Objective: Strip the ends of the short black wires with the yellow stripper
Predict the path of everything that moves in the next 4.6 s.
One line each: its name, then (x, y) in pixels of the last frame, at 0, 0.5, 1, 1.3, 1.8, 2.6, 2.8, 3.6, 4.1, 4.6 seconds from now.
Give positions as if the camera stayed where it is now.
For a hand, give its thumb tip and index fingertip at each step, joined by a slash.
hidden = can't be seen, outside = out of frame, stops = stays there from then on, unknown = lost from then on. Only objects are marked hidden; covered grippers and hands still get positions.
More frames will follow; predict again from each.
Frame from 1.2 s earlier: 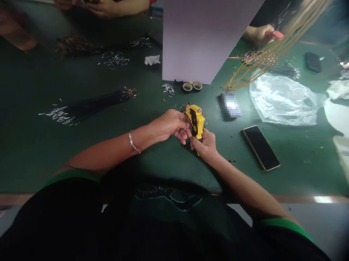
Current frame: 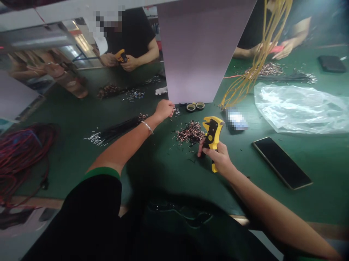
short black wire: hidden hidden hidden hidden hidden hidden hidden hidden (113, 122) (114, 112)
left hand: (173, 109)/(176, 108) (153, 118)/(156, 116) (128, 129)/(130, 128) (128, 133)/(131, 134) (126, 129)/(128, 130) (121, 128)/(125, 125) (122, 128)/(126, 125) (120, 127)/(125, 125) (119, 121)/(121, 119) (118, 104)/(119, 103)

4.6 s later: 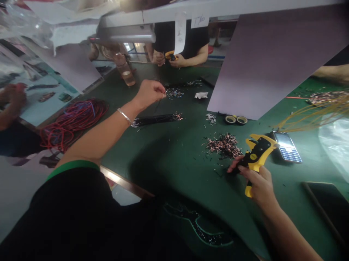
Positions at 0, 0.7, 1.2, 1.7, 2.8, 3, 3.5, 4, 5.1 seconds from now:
yellow wire stripper: (257, 154) (258, 154) (258, 154) (256, 153) (252, 152) (253, 152) (250, 153) stops
short black wire: (157, 103) (156, 121) (151, 130) hidden (185, 162) (186, 164) (185, 163) (185, 167) (189, 169)
left hand: (163, 97)/(164, 96) (161, 117)/(164, 118) (158, 127)/(157, 129) unknown
right hand: (238, 166)/(238, 161) (239, 166)/(238, 161) (239, 166)/(238, 160) (238, 165)/(238, 159) (237, 170)/(234, 153) (238, 169)/(235, 153) (236, 170)/(233, 155) (235, 170)/(233, 155) (235, 173)/(230, 165)

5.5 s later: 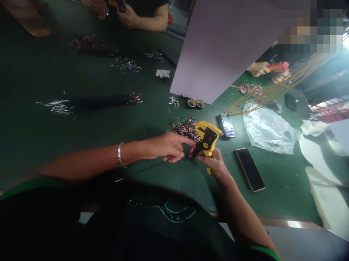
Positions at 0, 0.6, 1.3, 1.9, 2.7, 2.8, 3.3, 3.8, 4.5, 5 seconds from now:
yellow wire stripper: (207, 140) (207, 140) (205, 142) (203, 141) (200, 137) (200, 136) (200, 134) (207, 139) (204, 143) (201, 142)
short black wire: (154, 165) (154, 164) (153, 161) (152, 158) (152, 155) (152, 155) (150, 144) (153, 135) (159, 133) (163, 130)
left hand: (181, 157)/(195, 145) (182, 157)/(195, 144) (179, 157)/(195, 144) (177, 156)/(194, 144) (177, 152)/(190, 145) (177, 151)/(188, 147) (175, 140)/(179, 140) (171, 127)/(174, 129) (173, 127)/(177, 128) (173, 126)/(177, 128)
right hand: (197, 157)/(194, 152) (195, 156)/(194, 155) (193, 153)/(193, 152) (191, 151)/(192, 151) (189, 147)/(192, 150) (189, 146)/(192, 150) (191, 145)/(194, 147) (199, 157)/(195, 148) (197, 161)/(193, 152) (194, 158)/(191, 152)

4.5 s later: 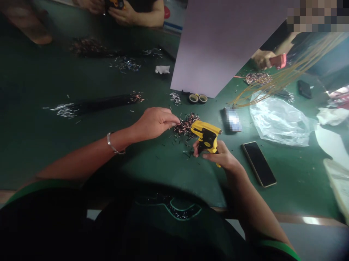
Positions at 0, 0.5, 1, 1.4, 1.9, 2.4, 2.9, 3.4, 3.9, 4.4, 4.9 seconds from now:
yellow wire stripper: (207, 138) (205, 138) (201, 137) (199, 139) (198, 135) (203, 134) (209, 133) (221, 127) (211, 132) (217, 129) (212, 128)
short black wire: (161, 130) (164, 127) (165, 126) (164, 125) (165, 122) (166, 122) (163, 122) (168, 145) (169, 148) (165, 139) (168, 141)
left hand: (174, 123)/(179, 124) (174, 122)/(179, 124) (173, 121)/(178, 123) (172, 119)/(177, 122) (174, 116)/(178, 119) (173, 116)/(175, 119) (170, 117)/(173, 119) (177, 138)/(180, 141) (179, 143)/(181, 146) (176, 132)/(178, 137) (181, 134)/(183, 136)
right hand: (201, 157)/(196, 148) (197, 154)/(194, 149) (194, 154)/(193, 150) stops

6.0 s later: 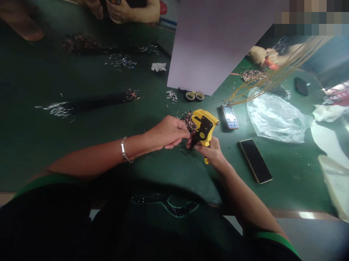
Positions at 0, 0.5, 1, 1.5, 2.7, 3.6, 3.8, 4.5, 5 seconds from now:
yellow wire stripper: (204, 129) (201, 129) (200, 130) (198, 130) (208, 128) (204, 133) (203, 133) (202, 134) (196, 132)
short black wire: (159, 149) (158, 149) (157, 149) (157, 149) (168, 120) (177, 123) (177, 123) (177, 122) (175, 118)
left hand: (187, 133)/(186, 140) (186, 133)/(186, 140) (189, 135)/(186, 140) (191, 136)/(184, 139) (177, 118)/(178, 119) (181, 122)/(183, 123) (181, 122)/(184, 123) (180, 122)/(183, 121) (179, 117)/(181, 117)
right hand: (193, 147)/(193, 139) (190, 144)/(190, 141) (189, 143)/(191, 144) (189, 143)/(191, 147) (196, 145)/(196, 140) (198, 153)/(194, 146) (198, 154)/(194, 147) (194, 151)/(194, 149) (190, 150)/(190, 147)

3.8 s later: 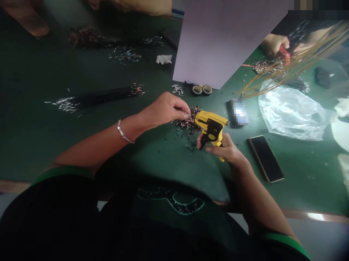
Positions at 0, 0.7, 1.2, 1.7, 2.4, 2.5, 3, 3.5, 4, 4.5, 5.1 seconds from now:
yellow wire stripper: (211, 128) (209, 129) (203, 127) (202, 124) (220, 122) (221, 121) (229, 120) (226, 122) (225, 122) (216, 124) (214, 124)
short black wire: (183, 117) (183, 116) (181, 113) (182, 109) (182, 109) (182, 110) (193, 130) (191, 132) (190, 131) (187, 118) (192, 126)
left hand: (188, 117)/(190, 118) (186, 116)/(189, 116) (186, 112)/(187, 112) (183, 108)/(187, 109) (184, 109)/(185, 111) (185, 110)/(187, 112) (194, 128)/(195, 134) (194, 130)/(192, 137) (191, 129)/(189, 136) (184, 114)/(185, 120) (187, 122)/(188, 128)
right hand: (204, 150)/(201, 143) (201, 147)/(200, 144) (196, 145)/(196, 142) (195, 141)/(197, 139) (206, 140)/(205, 133) (207, 139)/(206, 132) (207, 139)/(209, 133) (205, 140)/(206, 137) (206, 140)/(209, 136) (201, 140)/(201, 133) (198, 139)/(199, 133)

